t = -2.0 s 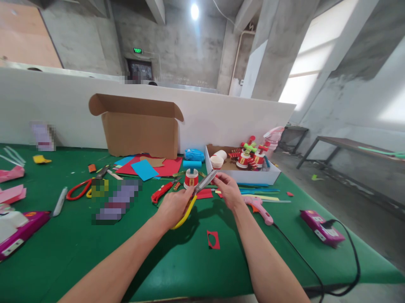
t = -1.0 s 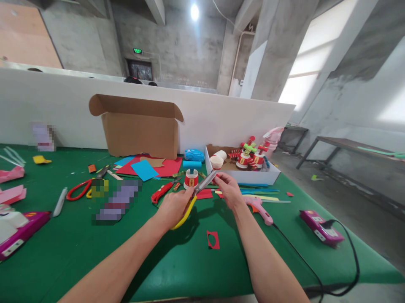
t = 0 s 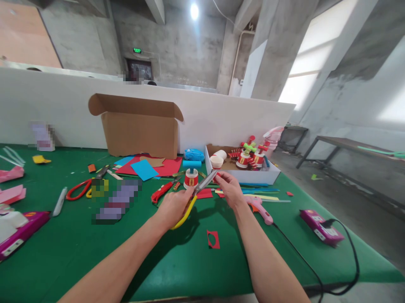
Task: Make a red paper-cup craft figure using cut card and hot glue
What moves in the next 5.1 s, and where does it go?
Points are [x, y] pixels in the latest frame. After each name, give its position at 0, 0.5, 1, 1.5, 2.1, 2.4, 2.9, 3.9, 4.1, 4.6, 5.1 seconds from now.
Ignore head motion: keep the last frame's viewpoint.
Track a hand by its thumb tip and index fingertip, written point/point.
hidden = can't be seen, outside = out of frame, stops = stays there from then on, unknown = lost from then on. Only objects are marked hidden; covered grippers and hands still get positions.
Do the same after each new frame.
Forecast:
scissors with yellow and red handles: [195, 194] [195, 194] [195, 193] [195, 193] [177, 184] [179, 185] [181, 186] [187, 188] [193, 192] [194, 194] [195, 195]
small red card circle: [216, 175] [217, 174] [217, 174] [217, 174] [201, 185] [195, 191] [193, 190] [206, 179] [214, 173] stops
left hand: [191, 200]/[194, 189] [191, 201]/[194, 190] [191, 200]/[194, 190] [189, 200]/[193, 191] [194, 188]/[191, 176] [195, 189]/[192, 178] [196, 193]/[193, 182] [191, 192]/[193, 182] [189, 200]/[195, 189] stops
right hand: [215, 176]/[213, 176] [215, 175]/[214, 175] [216, 174]/[215, 175] [216, 175]/[216, 175] [200, 186]/[202, 183] [194, 194]/[197, 188] [197, 188]/[197, 187] [207, 177]/[209, 179] [216, 173]/[217, 174] [212, 175]/[211, 176] [212, 175]/[212, 176]

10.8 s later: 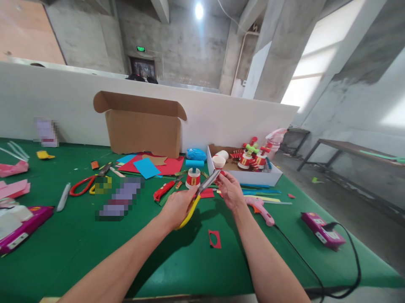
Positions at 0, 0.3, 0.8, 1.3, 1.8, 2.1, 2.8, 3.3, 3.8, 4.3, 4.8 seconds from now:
scissors with yellow and red handles: [198, 194] [198, 195] [198, 194] [195, 191] [194, 206] [201, 220] [205, 221] stops
small red card circle: [220, 173] [221, 173] [221, 172] [221, 173] [240, 168] [223, 173] [211, 180] [206, 183] [206, 184] [205, 185] [193, 181]
left hand: [192, 202]/[200, 189] [192, 202]/[199, 191] [192, 201]/[199, 191] [190, 198]/[193, 192] [194, 209]/[194, 205] [198, 222]/[200, 214] [212, 184]/[206, 181] [206, 183]/[201, 186] [207, 181]/[202, 186] [206, 182]/[200, 186] [198, 185]/[193, 187]
right hand: [220, 174]/[220, 173] [220, 174]/[220, 174] [220, 174]/[220, 173] [218, 174]/[220, 174] [237, 167]/[239, 169] [221, 172]/[223, 172] [209, 180]/[210, 181] [211, 176]/[208, 182] [208, 182]/[205, 185] stops

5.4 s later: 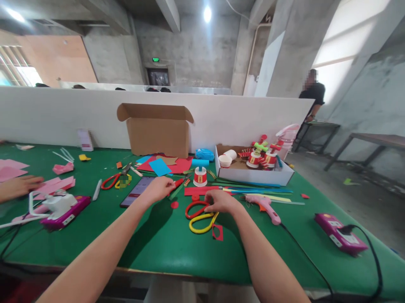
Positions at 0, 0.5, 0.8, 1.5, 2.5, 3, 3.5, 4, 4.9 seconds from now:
scissors with yellow and red handles: [205, 216] [206, 218] [208, 218] [209, 216] [207, 208] stops
red card scrap with round hole: [218, 232] [218, 232] [218, 232] [218, 232] [218, 232] [218, 232] [206, 270] hidden hidden
red card strip: [201, 191] [201, 191] [201, 191] [201, 191] [201, 191] [198, 191] [197, 191] [202, 191] [203, 179]
red and gold striped coil: [187, 182] [189, 182] [193, 179] [183, 180] [169, 198] [165, 201] [165, 201] hidden hidden
left hand: [175, 188]/[174, 192] [187, 184]/[188, 185] [194, 183]/[193, 184] [182, 182]/[180, 184] [165, 199]/[164, 200] [207, 215]/[203, 219] [202, 275]/[203, 280] [191, 185]/[192, 186] [192, 177]/[195, 178]
right hand: [206, 212]/[206, 204] [212, 212]/[208, 209] [214, 210]/[208, 207] [215, 205]/[208, 203] [213, 199]/[207, 198] [210, 188]/[208, 184] [208, 189]/[206, 189] [213, 185]/[212, 187] [208, 180]/[210, 173]

